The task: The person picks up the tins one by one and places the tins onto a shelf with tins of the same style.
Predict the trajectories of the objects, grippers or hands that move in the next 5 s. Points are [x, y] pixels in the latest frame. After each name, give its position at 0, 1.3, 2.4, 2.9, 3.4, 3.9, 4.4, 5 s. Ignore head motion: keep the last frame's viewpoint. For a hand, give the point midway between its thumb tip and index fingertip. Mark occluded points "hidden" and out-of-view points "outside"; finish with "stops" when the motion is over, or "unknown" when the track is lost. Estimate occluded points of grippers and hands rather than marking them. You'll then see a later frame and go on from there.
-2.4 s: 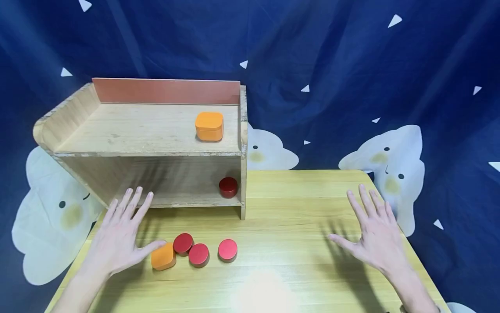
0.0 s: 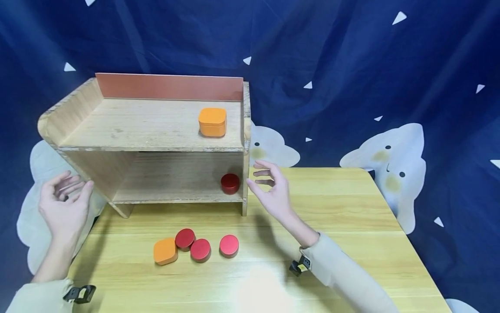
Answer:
wooden two-tier shelf: [158, 144] [156, 144] [174, 144] [188, 145] [200, 145] [213, 146] [225, 146] [243, 147]
left hand: [77, 178] [83, 175] [99, 176] [113, 178] [125, 178] [138, 178] [148, 178] [164, 177]
right hand: [250, 172] [243, 166] [258, 167] [271, 168] [283, 167] [294, 168] [305, 168] [320, 169]

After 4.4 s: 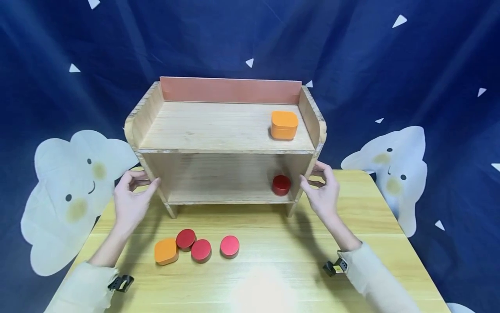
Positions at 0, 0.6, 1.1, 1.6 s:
wooden two-tier shelf: [227, 147] [244, 148] [256, 147] [264, 147]
left hand: [150, 178] [166, 177] [178, 176] [187, 177]
right hand: [305, 170] [321, 170] [331, 171] [339, 171]

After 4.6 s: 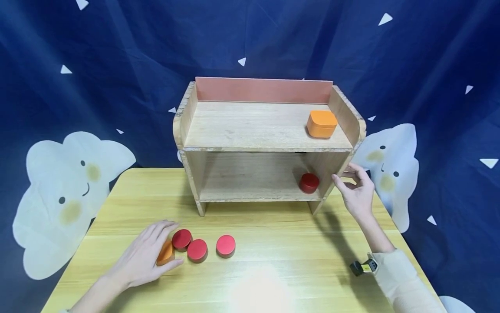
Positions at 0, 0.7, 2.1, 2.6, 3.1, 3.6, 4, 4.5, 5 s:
orange square tin: [163, 252] [162, 251] [161, 245] [163, 238] [181, 230] [205, 220] [219, 215] [230, 205] [246, 190]
left hand: [178, 244] [164, 249] [161, 246] [166, 238] [182, 228] [208, 220] [221, 214] [233, 204] [250, 190]

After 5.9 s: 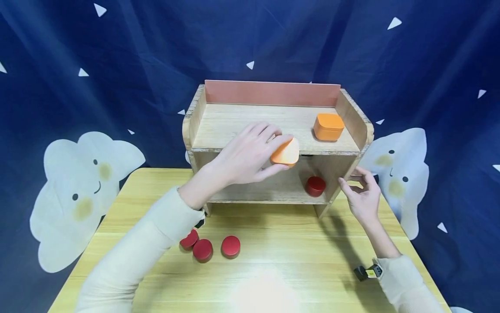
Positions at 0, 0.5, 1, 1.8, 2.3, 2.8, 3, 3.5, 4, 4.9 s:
orange square tin: [285, 151] [296, 139] [300, 135] [301, 128] stops
left hand: [290, 152] [300, 139] [303, 132] [304, 126] [294, 129] [281, 147] [278, 162] [257, 190] [242, 222] [235, 245]

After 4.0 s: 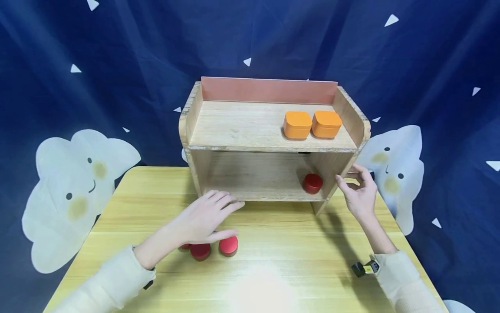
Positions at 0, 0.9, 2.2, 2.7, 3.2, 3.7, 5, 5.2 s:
red round tin: [228, 245] [229, 245] [230, 243] [240, 236] [250, 226] [262, 212] [290, 193] [290, 192]
left hand: [239, 219] [233, 243] [231, 245] [241, 237] [252, 228] [263, 213] [292, 195] [292, 193]

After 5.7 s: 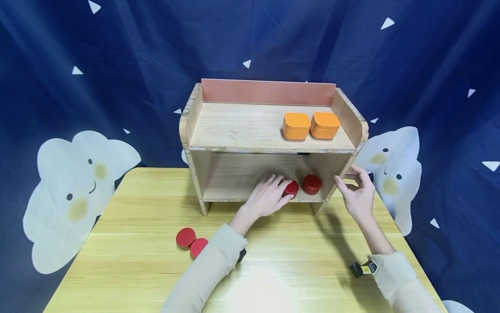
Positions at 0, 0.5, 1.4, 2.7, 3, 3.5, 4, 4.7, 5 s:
left hand: [292, 189] [294, 186] [289, 191] [271, 202] [262, 210] [245, 223] [232, 231] [210, 243] [209, 248]

